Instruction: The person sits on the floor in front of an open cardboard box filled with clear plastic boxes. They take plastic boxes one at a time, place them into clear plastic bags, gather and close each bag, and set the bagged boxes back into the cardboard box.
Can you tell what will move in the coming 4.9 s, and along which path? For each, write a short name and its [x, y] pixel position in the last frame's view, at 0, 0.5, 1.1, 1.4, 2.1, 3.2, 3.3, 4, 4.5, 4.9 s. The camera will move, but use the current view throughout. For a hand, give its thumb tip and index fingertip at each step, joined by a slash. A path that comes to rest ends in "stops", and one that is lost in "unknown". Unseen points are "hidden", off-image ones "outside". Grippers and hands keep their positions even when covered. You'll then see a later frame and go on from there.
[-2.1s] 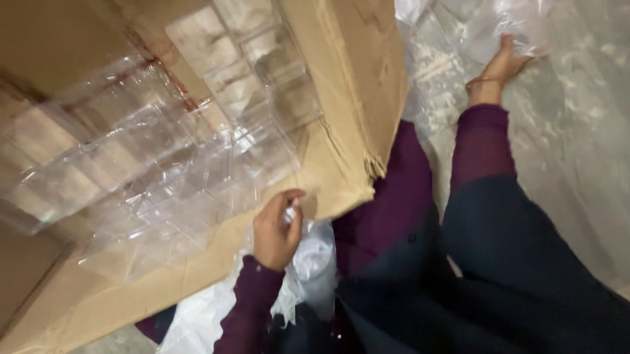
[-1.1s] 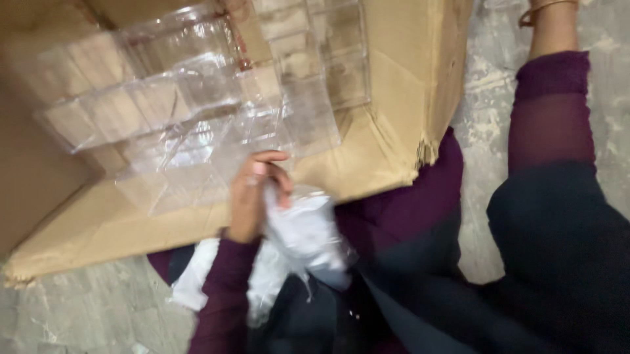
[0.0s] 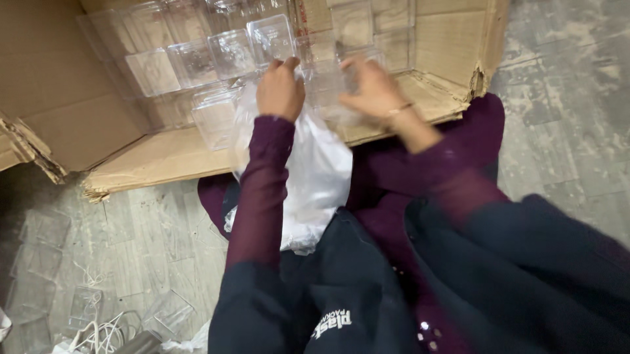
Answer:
clear plastic box: [356, 77] [367, 82] [371, 83] [378, 83] [358, 63] [359, 73] stops
bunch of clear plastic bags: [310, 172] [312, 177] [308, 179] [310, 177] [318, 178] [326, 188] [317, 193] [329, 163] [333, 187] [331, 199]
left hand: [300, 78]/[296, 65] [303, 88]/[286, 65] [307, 102]/[312, 70] [300, 97]/[302, 68] [292, 102]/[296, 92] [308, 131]/[313, 135] [285, 131]/[296, 138] [297, 113]/[306, 113] [305, 126]/[304, 122] [346, 118]/[338, 122]
right hand: [343, 98]/[346, 65] [364, 81]/[371, 35] [373, 81]/[368, 54] [380, 85]/[375, 54] [332, 70]/[342, 39] [338, 116]/[333, 122] [345, 118]/[343, 132] [370, 91]/[362, 84] [362, 115]/[343, 129] [414, 160]/[399, 159]

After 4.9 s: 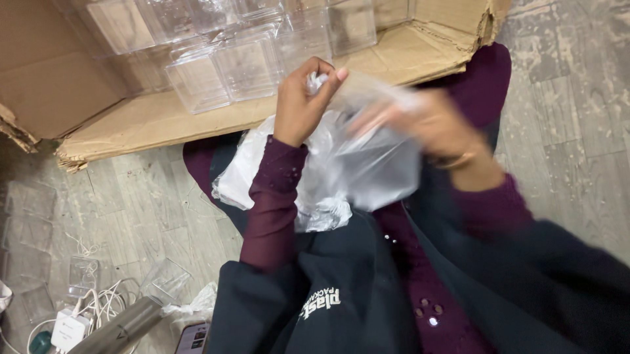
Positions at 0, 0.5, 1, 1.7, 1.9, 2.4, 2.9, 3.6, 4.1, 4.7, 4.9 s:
bunch of clear plastic bags: [323, 162] [319, 164] [326, 148] [324, 159] [328, 162] [321, 118] [344, 154] [329, 157] [347, 147] [329, 153] [328, 162]
clear plastic bag: [382, 152] [524, 88] hidden hidden hidden hidden hidden hidden hidden hidden hidden
clear plastic bag: hidden hidden hidden hidden hidden hidden hidden [416, 101] [537, 27] hidden hidden
left hand: [337, 73]/[329, 78] [316, 80]/[326, 77] [299, 70]/[319, 70] [312, 95]/[307, 95] [299, 92]/[305, 102] [279, 54]/[275, 50] [297, 94]/[305, 90] [336, 68]/[335, 52] [341, 86]/[340, 52] [311, 84]/[317, 76] [294, 96]/[304, 92]
right hand: [410, 119]/[394, 118] [568, 58]/[561, 64] [391, 72]/[384, 57] [345, 89]/[336, 81] [349, 77]/[340, 83] [339, 28]/[323, 17] [375, 76]/[366, 68] [461, 75]/[448, 71] [588, 18]/[587, 11] [348, 75]/[340, 69] [344, 73]/[334, 76]

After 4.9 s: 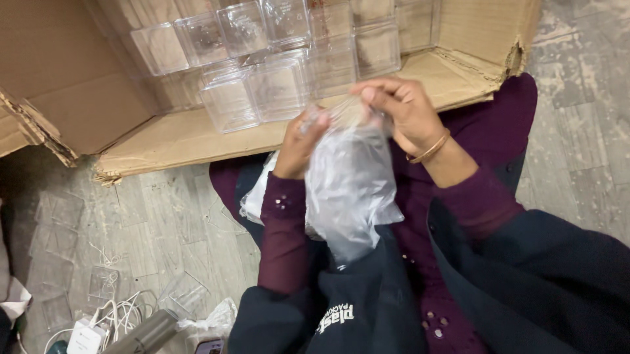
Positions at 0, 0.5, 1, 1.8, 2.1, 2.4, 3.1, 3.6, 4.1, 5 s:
bunch of clear plastic bags: [349, 182] [301, 135] [337, 175] [317, 199] [321, 196] [332, 194] [344, 182] [342, 181] [292, 138] [353, 196]
clear plastic bag: hidden hidden hidden [574, 94] [549, 150] [584, 19] [609, 2] [609, 2] hidden hidden
left hand: [318, 117]/[327, 113] [252, 87]/[250, 69] [281, 128]/[291, 123] [325, 132]/[326, 113] [333, 131]/[336, 113] [347, 129]/[352, 115] [337, 126]/[341, 107] [316, 126]/[324, 128] [219, 102]/[215, 98] [385, 83]/[385, 79]
right hand: [369, 97]/[359, 99] [302, 62]/[290, 55] [347, 103]/[342, 97] [625, 71]/[619, 58] [597, 123]/[584, 127] [615, 28]/[627, 12] [382, 121]/[379, 116] [377, 102]/[370, 117] [262, 74]/[255, 62] [416, 138]/[401, 141]

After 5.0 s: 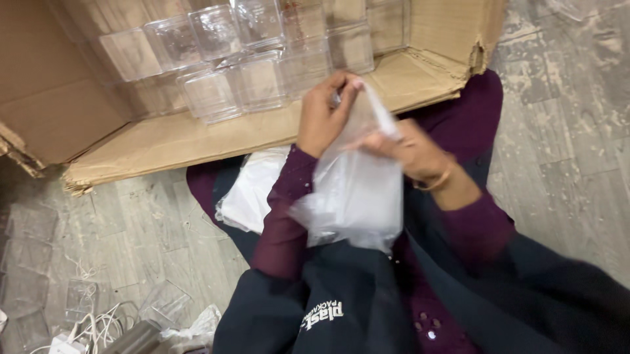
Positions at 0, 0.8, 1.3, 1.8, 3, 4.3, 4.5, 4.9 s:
bunch of clear plastic bags: [330, 197] [362, 171] [334, 172] [310, 178] [333, 163] hidden hidden hidden
clear plastic bag: hidden hidden hidden hidden hidden [357, 150] [357, 150] [345, 125]
left hand: [354, 85]/[354, 81] [358, 100]/[366, 92] [328, 103]/[332, 108] [278, 98]/[281, 114] [304, 115]/[310, 111] [315, 85]/[315, 78] [308, 80]/[305, 75] [311, 103]/[314, 88]
right hand: [388, 138]/[374, 141] [533, 12]/outside [353, 105]/[351, 106] [328, 96]/[319, 84] [377, 106]/[368, 84] [502, 4]/outside [338, 127]/[334, 84] [354, 94]/[344, 98]

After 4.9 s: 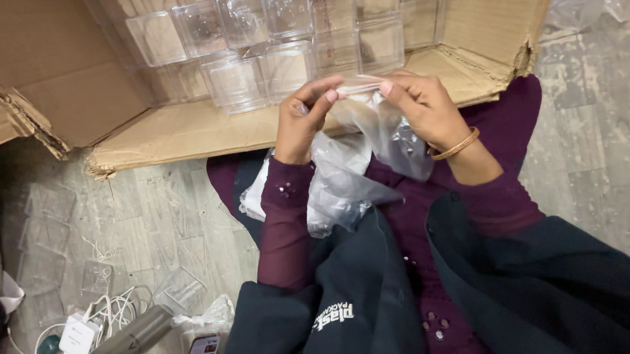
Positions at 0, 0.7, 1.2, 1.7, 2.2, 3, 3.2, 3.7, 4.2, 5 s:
clear plastic bag: [384, 123] [344, 154] [311, 99] [352, 118] [338, 181] [566, 22] hidden hidden hidden hidden
bunch of thin clear plastic bags: hidden hidden hidden hidden hidden [332, 184] [332, 184] [330, 174] [329, 162] [333, 112]
left hand: [338, 97]/[342, 81] [310, 112]/[313, 114] [272, 64]/[268, 63] [280, 93]/[287, 90] [317, 86]/[316, 85] [308, 92]/[329, 100] [308, 91]/[329, 97] [281, 97]/[311, 98] [310, 119]/[308, 100] [260, 54]/[281, 58]
right hand: [384, 89]/[372, 93] [353, 93]/[344, 95] [321, 42]/[313, 44] [362, 72]/[348, 60] [366, 137]/[342, 132] [557, 23]/[570, 15] [553, 22]/outside [338, 127]/[334, 113] [341, 122]/[340, 117] [327, 101]/[321, 77]

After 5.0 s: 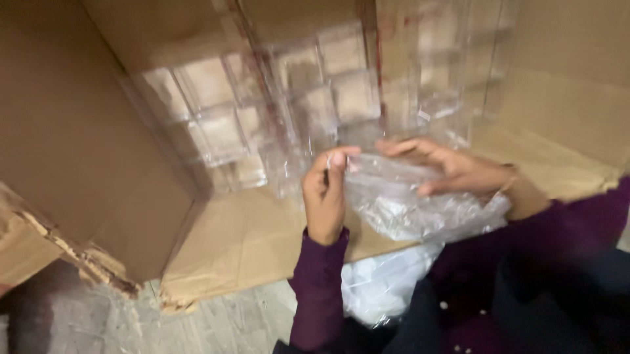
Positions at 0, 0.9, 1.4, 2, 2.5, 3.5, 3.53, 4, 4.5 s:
bunch of thin clear plastic bags: [413, 202] [408, 167] [416, 146] [397, 135] [342, 172] [359, 236] [355, 239] [333, 262] [357, 248]
large open cardboard box: [330, 138] [334, 132] [324, 115] [331, 130] stops
left hand: [339, 154]/[356, 151] [335, 216]/[345, 187] [363, 199]/[362, 171] [323, 155]/[341, 148] [326, 170]/[333, 164] [329, 175]/[328, 176] [329, 177]/[328, 177] [321, 192]/[321, 189] [339, 186]/[336, 177]
right hand: [413, 195]/[394, 164] [430, 187]/[433, 179] [432, 155]/[431, 147] [418, 139]/[419, 127] [370, 226]/[357, 213] outside/[623, 84] outside/[624, 80] [551, 74]/[547, 63] [503, 91]/[521, 53]

